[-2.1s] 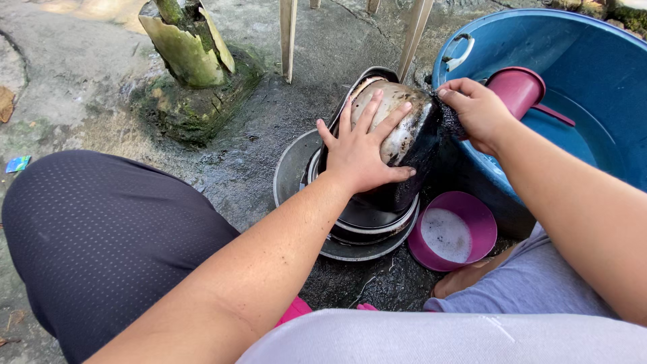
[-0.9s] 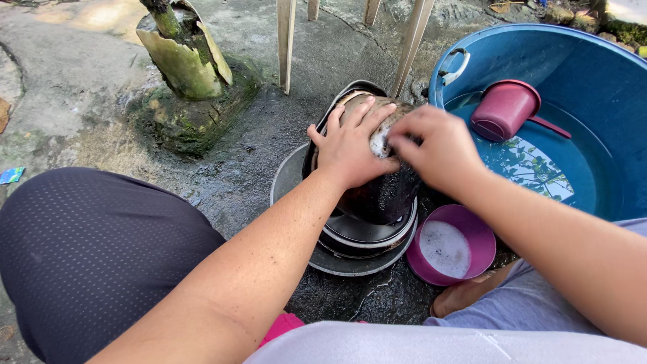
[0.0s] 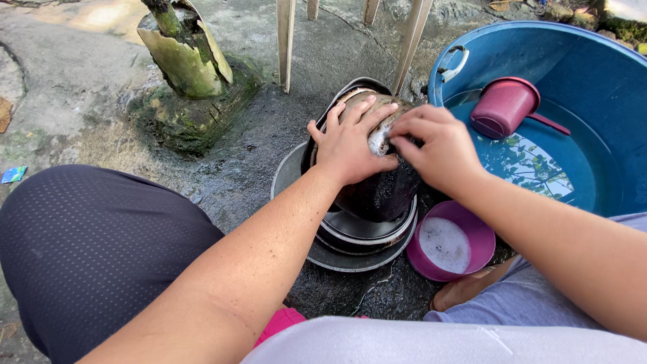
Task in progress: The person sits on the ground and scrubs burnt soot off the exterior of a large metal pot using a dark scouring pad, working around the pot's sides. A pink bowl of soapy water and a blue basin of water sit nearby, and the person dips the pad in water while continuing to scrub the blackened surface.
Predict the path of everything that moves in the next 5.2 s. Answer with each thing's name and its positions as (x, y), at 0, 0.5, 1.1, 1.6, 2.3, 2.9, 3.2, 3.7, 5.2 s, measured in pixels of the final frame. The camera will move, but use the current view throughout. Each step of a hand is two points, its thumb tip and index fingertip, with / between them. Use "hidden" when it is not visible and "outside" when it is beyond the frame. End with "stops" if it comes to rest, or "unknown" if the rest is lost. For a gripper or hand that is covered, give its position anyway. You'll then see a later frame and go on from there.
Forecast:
soot-blackened metal pot: (370, 157) (369, 157) (371, 155) (373, 155) (373, 154) (372, 155) (378, 154) (361, 165) (356, 167)
dark scouring pad: (411, 142) (414, 140) (409, 143) (411, 148) (423, 128) (411, 142) (438, 117) (408, 135) (399, 130)
left hand: (392, 172)/(393, 108) (390, 172)/(390, 109) (392, 173)/(395, 109) (396, 172)/(397, 109) (392, 170)/(393, 109) (393, 174)/(397, 111) (400, 163)/(394, 113) (353, 110)/(325, 110) (338, 110)/(306, 126)
right hand: (401, 138)/(400, 130) (400, 135)/(399, 131) (398, 141)/(397, 132) (401, 145)/(399, 135) (407, 129)/(408, 122) (399, 142)/(397, 134) (423, 113)/(425, 106) (395, 135)/(394, 127) (380, 134)/(381, 127)

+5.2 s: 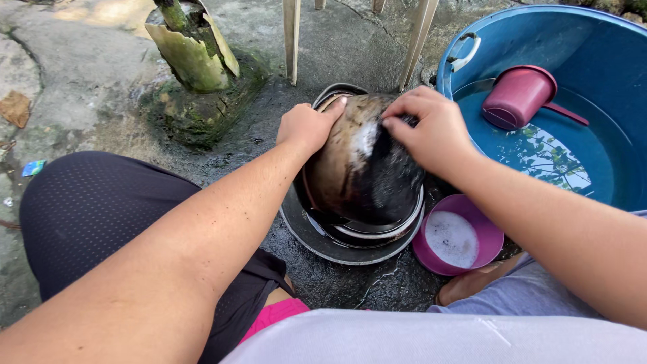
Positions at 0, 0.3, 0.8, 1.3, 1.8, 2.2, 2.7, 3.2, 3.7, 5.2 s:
dark scouring pad: (405, 121) (417, 109) (403, 131) (397, 136) (407, 118) (402, 130) (400, 133) (397, 138) (408, 116) (402, 140)
right hand: (387, 126)/(388, 119) (395, 110)/(395, 104) (389, 132)/(388, 125) (382, 136)/(381, 129) (387, 128)/(388, 121) (387, 130)/(386, 121) (384, 135)/(383, 128) (381, 138)/(380, 132) (391, 120)/(392, 115) (390, 136)/(390, 130)

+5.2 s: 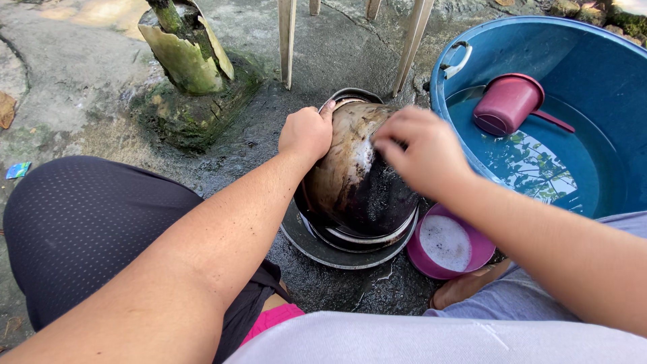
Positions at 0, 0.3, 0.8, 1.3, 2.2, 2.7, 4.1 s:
dark scouring pad: (396, 145) (411, 131) (419, 117) (401, 141) (413, 125) (403, 134) (422, 115)
right hand: (385, 140)/(385, 134) (397, 127)/(398, 123) (397, 118)/(399, 114) (390, 136)/(391, 131) (396, 125)/(399, 121) (389, 134)/(389, 130) (401, 121)/(403, 118)

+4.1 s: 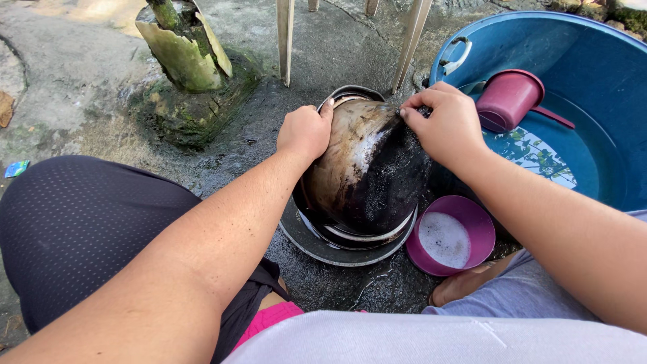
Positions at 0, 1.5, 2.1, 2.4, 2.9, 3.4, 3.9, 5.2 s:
soot-blackened metal pot: (365, 163) (363, 164) (362, 163) (363, 163) (363, 150) (364, 157) stops
dark scouring pad: (422, 112) (420, 115) (413, 119) (406, 125) (428, 122) (423, 118) (394, 141) (392, 116)
left hand: (329, 100)/(317, 124) (327, 102)/(316, 126) (327, 99)/(316, 124) (331, 102)/(318, 127) (348, 111)/(322, 121) (366, 110)/(345, 113) (353, 101)/(332, 119) (354, 100)/(336, 112)
right hand: (400, 118)/(403, 115) (397, 119)/(400, 115) (391, 124)/(394, 119) (399, 128)/(401, 121) (418, 116)/(420, 114) (399, 126)/(404, 122) (384, 137)/(384, 133) (384, 122)/(389, 120)

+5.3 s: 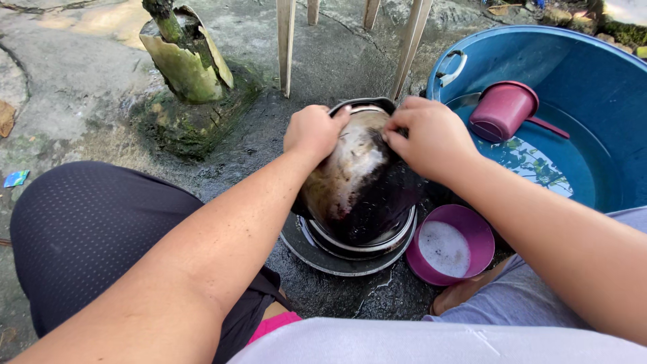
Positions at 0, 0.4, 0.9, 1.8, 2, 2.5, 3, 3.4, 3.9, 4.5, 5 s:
dark scouring pad: (400, 132) (393, 135) (390, 142) (400, 128) (389, 140) (395, 138) (396, 135) (394, 127) (398, 122) (407, 115) (397, 134)
left hand: (350, 109)/(333, 125) (355, 111)/(338, 120) (353, 109)/(336, 122) (347, 108)/(330, 119) (341, 106)/(326, 123) (340, 107)/(326, 125) (336, 106)/(325, 124) (339, 104)/(328, 124) (346, 107)/(334, 125) stops
right hand: (384, 138)/(386, 135) (382, 142)/(385, 139) (375, 145)/(377, 142) (383, 135)/(386, 132) (375, 141)/(375, 136) (383, 140)/(384, 136) (381, 135)/(384, 131) (381, 132)/(382, 128) (386, 124)/(387, 121) (388, 124)/(392, 124) (390, 134)/(392, 132)

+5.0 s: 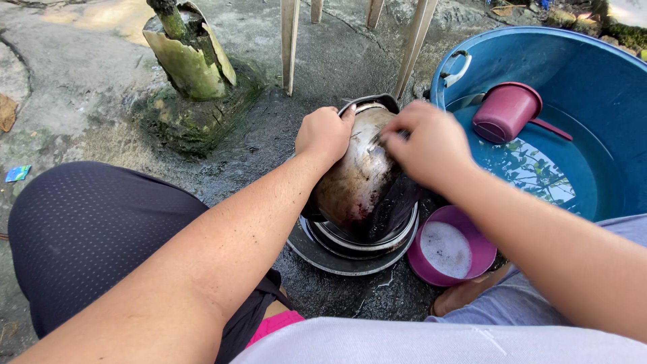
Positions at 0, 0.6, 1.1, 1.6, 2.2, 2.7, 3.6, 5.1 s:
dark scouring pad: (401, 134) (421, 118) (409, 124) (428, 121) (406, 126) (391, 155) (411, 126) (423, 118)
left hand: (353, 107)/(340, 125) (354, 109)/(341, 129) (363, 113)/(349, 132) (333, 104)/(323, 122) (328, 104)/(319, 121) (339, 105)/(330, 124) (362, 116)/(341, 127) (355, 111)/(336, 130)
right hand: (394, 134)/(396, 132) (404, 121)/(411, 120) (404, 123)/(406, 120) (408, 122)/(411, 118) (388, 131)/(390, 128) (380, 151)/(382, 146) (394, 134)/(401, 130) (402, 126)/(407, 122)

